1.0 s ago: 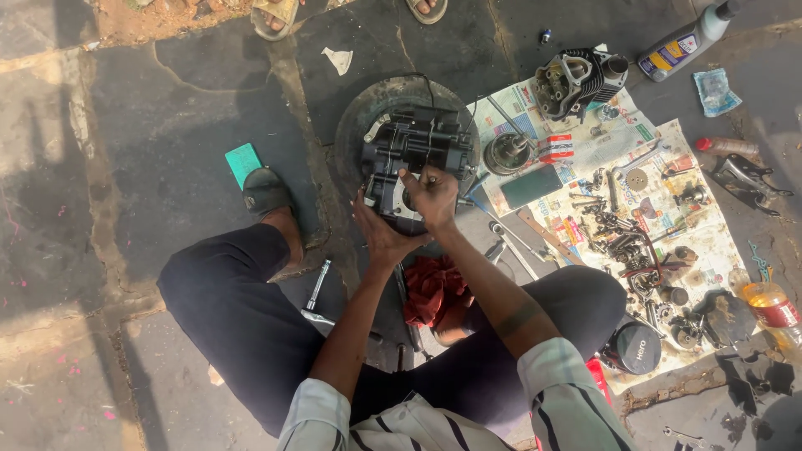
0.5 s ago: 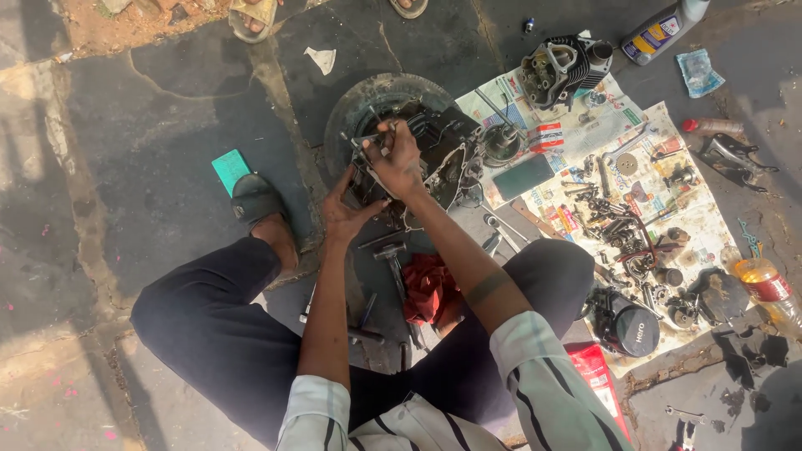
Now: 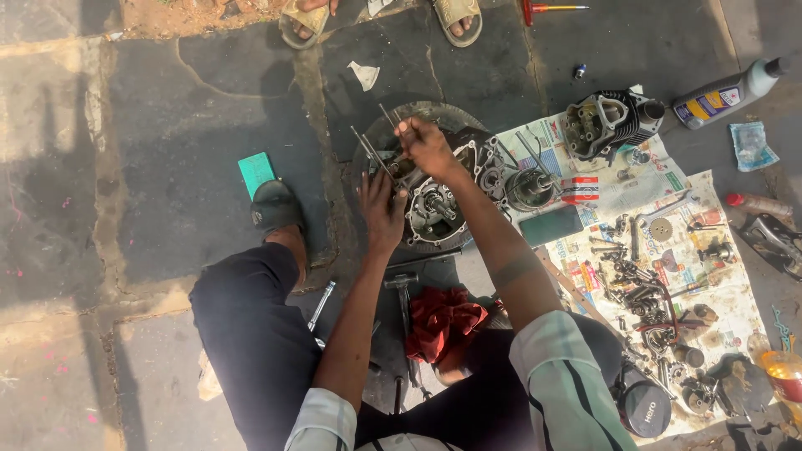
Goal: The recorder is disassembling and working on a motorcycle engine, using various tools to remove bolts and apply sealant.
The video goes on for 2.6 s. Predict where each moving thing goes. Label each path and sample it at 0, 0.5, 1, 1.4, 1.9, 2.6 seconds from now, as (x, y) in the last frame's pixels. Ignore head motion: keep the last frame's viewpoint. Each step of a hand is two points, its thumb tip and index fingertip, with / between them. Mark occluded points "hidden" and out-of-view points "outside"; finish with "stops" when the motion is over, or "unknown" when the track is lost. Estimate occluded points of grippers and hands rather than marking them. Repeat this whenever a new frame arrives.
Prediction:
motorcycle engine crankcase: (435, 188) (437, 172) (432, 145) stops
red cloth rag: (441, 322) (441, 322) (441, 322) (444, 320) (414, 320) (416, 296)
left hand: (405, 189)/(390, 168) (389, 137)/(398, 127) (376, 194)/(368, 191) (454, 297)/(439, 286) (419, 322)/(403, 300) (431, 293)/(397, 279)
right hand: (398, 125)/(396, 138) (411, 105)/(403, 102) (480, 138)/(480, 132) (466, 277)/(467, 249) (514, 246)/(525, 201) (499, 200)/(496, 165)

